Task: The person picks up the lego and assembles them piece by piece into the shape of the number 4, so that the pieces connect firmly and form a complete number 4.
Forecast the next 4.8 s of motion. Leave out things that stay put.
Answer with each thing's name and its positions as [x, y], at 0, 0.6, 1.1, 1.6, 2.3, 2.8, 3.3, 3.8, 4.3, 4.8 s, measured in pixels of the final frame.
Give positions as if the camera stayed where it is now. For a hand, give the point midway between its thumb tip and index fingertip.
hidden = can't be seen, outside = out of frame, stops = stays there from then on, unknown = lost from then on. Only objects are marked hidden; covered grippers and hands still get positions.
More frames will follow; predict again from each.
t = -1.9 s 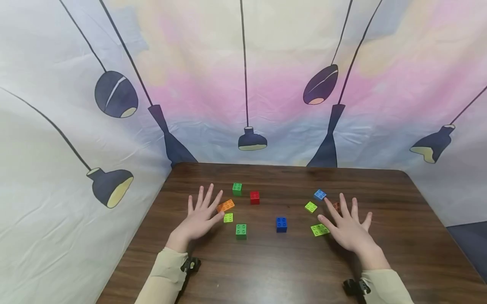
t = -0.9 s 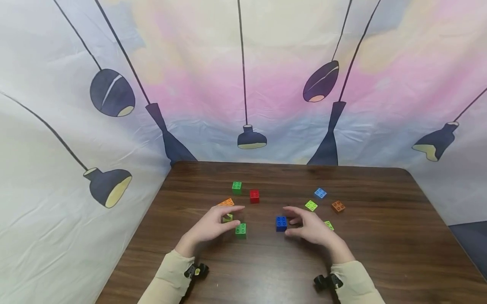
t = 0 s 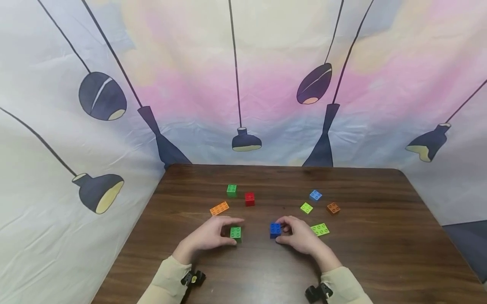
green 2x2 lego brick: [236, 234] [236, 234] [235, 233] [236, 232] [262, 223] [275, 226] stops
left hand: [234, 233] [234, 234] [232, 239] [233, 235] [259, 225] [271, 229] stops

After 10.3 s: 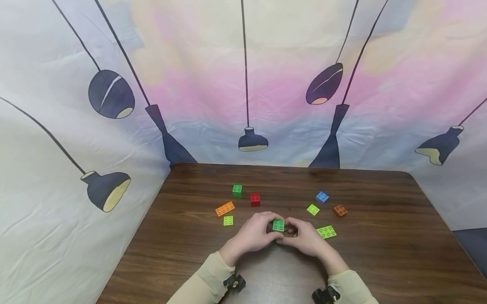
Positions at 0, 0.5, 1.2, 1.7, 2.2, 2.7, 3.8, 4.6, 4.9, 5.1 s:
orange 2x4 lego plate: [225, 209] [225, 209] [225, 209] [225, 209] [225, 209] [226, 208] [223, 205] [237, 201] [239, 202] [246, 206]
left hand: [278, 230] [278, 229] [277, 225] [250, 202] [226, 198] [218, 211] [215, 207] [233, 202] [236, 204] [243, 207]

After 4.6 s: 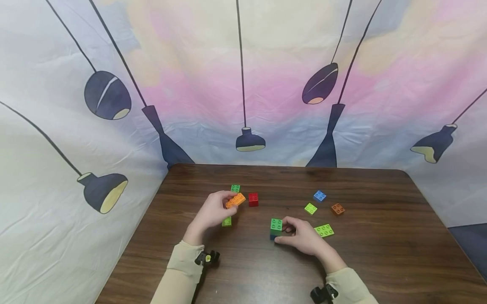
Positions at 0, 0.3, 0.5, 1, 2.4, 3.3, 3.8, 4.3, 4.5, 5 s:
orange 2x4 lego plate: [235, 201] [237, 202] [243, 205] [254, 211] [266, 222] [271, 222] [271, 222] stops
left hand: [231, 202] [233, 204] [241, 207] [252, 213] [265, 224] [269, 225] [270, 224] stops

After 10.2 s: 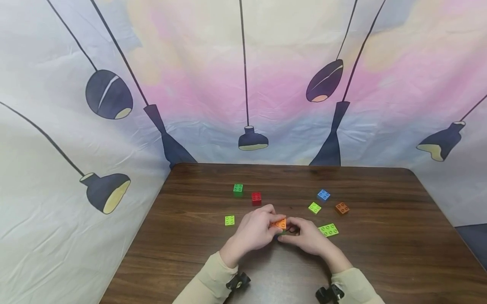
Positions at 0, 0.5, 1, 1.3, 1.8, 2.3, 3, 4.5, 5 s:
left hand: [278, 224] [278, 225] [278, 225] [278, 225] [278, 225] [278, 225] [269, 222] [264, 227] [264, 228]
right hand: [274, 233] [274, 233] [274, 234] [274, 234] [274, 234] [274, 234] [275, 234] [319, 225] [332, 234]

